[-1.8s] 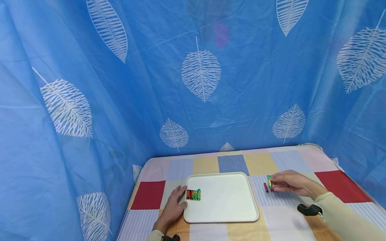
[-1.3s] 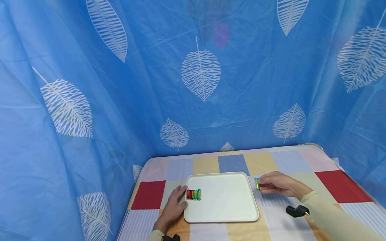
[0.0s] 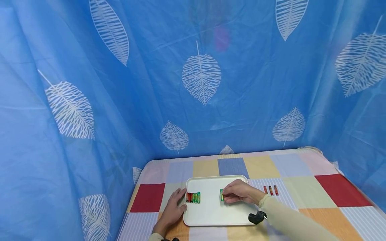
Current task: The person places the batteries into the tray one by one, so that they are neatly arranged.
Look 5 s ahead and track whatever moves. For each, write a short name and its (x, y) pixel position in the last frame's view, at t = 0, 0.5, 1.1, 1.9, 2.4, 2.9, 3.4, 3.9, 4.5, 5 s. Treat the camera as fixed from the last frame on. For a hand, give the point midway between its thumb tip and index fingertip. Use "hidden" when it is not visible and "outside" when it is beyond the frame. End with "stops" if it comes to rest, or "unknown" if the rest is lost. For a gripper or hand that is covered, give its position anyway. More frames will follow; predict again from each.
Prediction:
green battery: (221, 195) (210, 198) (202, 199) stops
right hand: (223, 195) (211, 199) (204, 200) (204, 198) (210, 197) (222, 195) (239, 193) (259, 186) (283, 185) (290, 186)

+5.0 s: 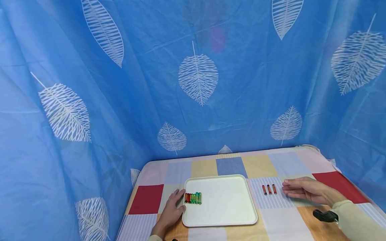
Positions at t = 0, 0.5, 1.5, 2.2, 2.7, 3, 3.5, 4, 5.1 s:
red and black battery: (274, 189) (274, 189) (274, 189) (276, 190) (260, 181) (245, 180) (220, 184) (198, 190) (186, 196)
right hand: (287, 184) (282, 186) (278, 189) (278, 189) (262, 181) (247, 180) (221, 184) (199, 191) (188, 196)

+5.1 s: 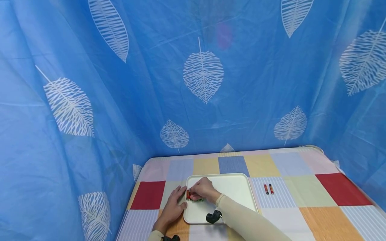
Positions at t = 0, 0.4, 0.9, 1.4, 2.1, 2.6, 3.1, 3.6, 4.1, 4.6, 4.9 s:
right hand: (190, 193) (191, 193) (197, 187) (210, 181) (238, 178) (262, 177) (280, 181) (277, 186) stops

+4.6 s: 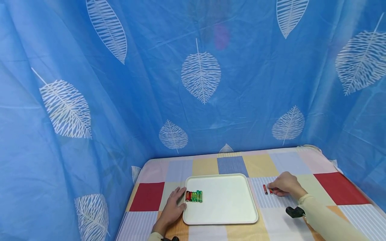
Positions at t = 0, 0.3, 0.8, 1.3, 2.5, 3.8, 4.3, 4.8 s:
red and black battery: (271, 190) (271, 190) (270, 183) (256, 181) (208, 188) (190, 195) stops
right hand: (274, 189) (275, 189) (272, 182) (257, 179) (209, 187) (192, 193) (198, 186) (210, 183)

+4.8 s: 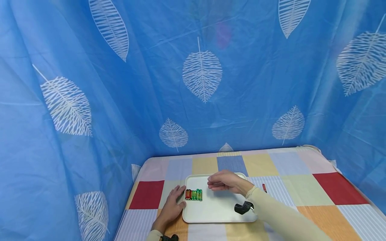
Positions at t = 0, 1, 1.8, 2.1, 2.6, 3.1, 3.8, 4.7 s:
red and black battery: (264, 188) (264, 188) (264, 188) (264, 188) (264, 188) (264, 188) (265, 189) (257, 180)
right hand: (210, 181) (242, 180) (273, 179) (280, 180) (280, 183) (271, 183) (267, 187) (258, 180)

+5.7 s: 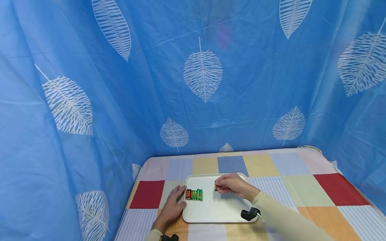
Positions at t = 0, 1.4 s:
red and black battery: (216, 186) (193, 194)
right hand: (216, 185) (194, 192)

